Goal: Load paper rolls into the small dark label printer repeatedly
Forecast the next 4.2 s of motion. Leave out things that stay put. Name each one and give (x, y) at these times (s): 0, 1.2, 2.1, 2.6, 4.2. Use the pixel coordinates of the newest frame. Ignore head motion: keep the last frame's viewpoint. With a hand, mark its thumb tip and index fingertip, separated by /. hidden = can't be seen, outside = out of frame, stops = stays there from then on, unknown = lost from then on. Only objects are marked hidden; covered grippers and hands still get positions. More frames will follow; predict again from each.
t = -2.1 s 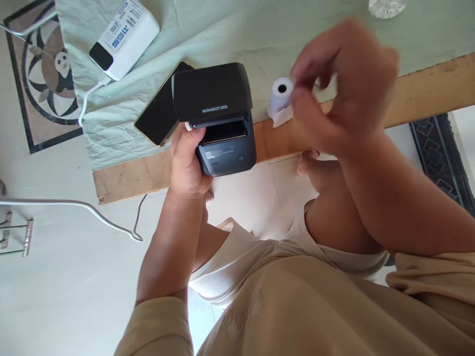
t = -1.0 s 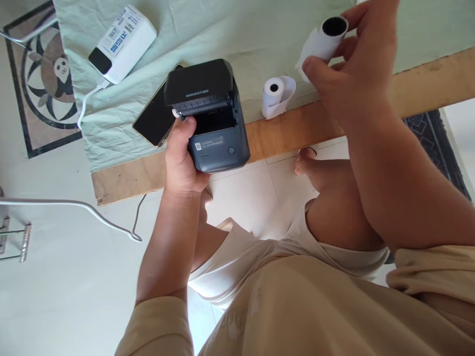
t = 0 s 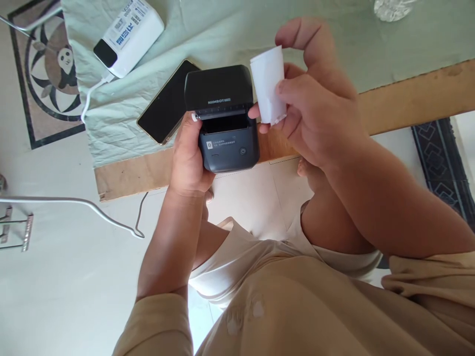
dark label printer: (224, 121) (230, 117) (228, 110) (232, 112) (228, 124)
white paper roll with wide core: (269, 85) hidden (233, 136) (238, 140) (234, 157)
left hand: (188, 101)/(212, 107) (206, 104)/(224, 117) (216, 132)/(220, 119) (238, 156)/(220, 104) (218, 133)/(220, 106)

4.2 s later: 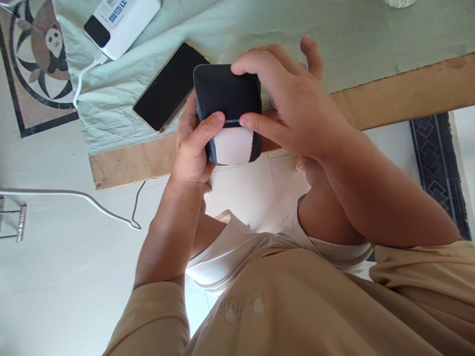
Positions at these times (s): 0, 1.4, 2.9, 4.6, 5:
dark label printer: (228, 111) hidden (224, 90) (220, 80) (221, 79)
white paper roll with wide core: (233, 145) hidden (229, 131) (359, 1) outside
right hand: (250, 118)/(232, 78) (353, 82)/(328, 50) (245, 103)/(213, 63) (329, 38)/(333, 11) (281, 85)/(276, 50)

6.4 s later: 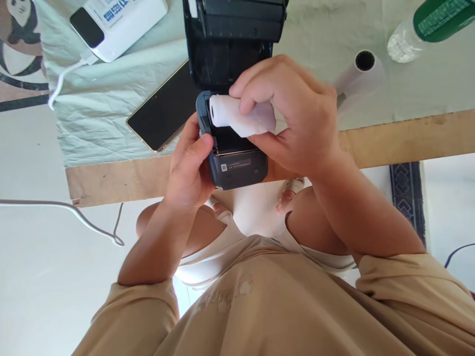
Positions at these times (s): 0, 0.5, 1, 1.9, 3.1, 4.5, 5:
dark label printer: (232, 129) (235, 116) (235, 116) (235, 137) (235, 129) (233, 116) (234, 116)
white paper roll with narrow core: (241, 114) (240, 132) (234, 148) (245, 174) (242, 165) (289, 83) (289, 78)
left hand: (209, 127)/(219, 110) (208, 125)/(226, 118) (239, 156)/(228, 123) (225, 161)/(216, 107) (195, 117)/(225, 112) (203, 116)/(229, 110) (198, 115)/(227, 112)
right hand: (259, 118)/(243, 122) (252, 130)/(243, 141) (245, 168)/(251, 168) (245, 150)/(239, 102) (250, 138)/(247, 79) (280, 104)/(279, 79) (350, 56)/(382, 6)

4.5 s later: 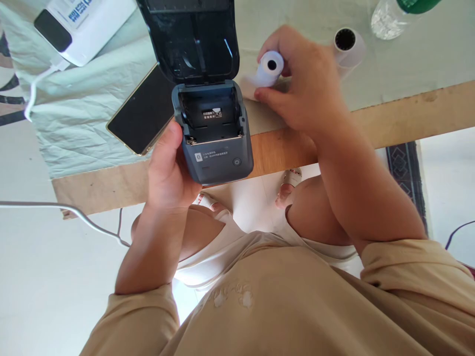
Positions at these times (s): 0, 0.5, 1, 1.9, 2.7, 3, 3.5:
dark label printer: (209, 111) (210, 111) (214, 108) (211, 105) (214, 108) (218, 133) (218, 134)
white paper roll with wide core: (347, 50) (347, 50) (350, 13) (219, 122) (222, 146) (228, 167) (227, 174)
left hand: (175, 114)/(204, 105) (170, 113)/(201, 107) (176, 113)/(208, 103) (201, 135)/(205, 111) (224, 158)/(206, 115) (225, 159)/(207, 120) (211, 153)/(208, 116)
right hand: (261, 95)/(257, 68) (329, 36)/outside (339, 29)/outside (235, 113)/(223, 128) (248, 80)/outside (235, 119)/(223, 102) (219, 155)/(210, 97)

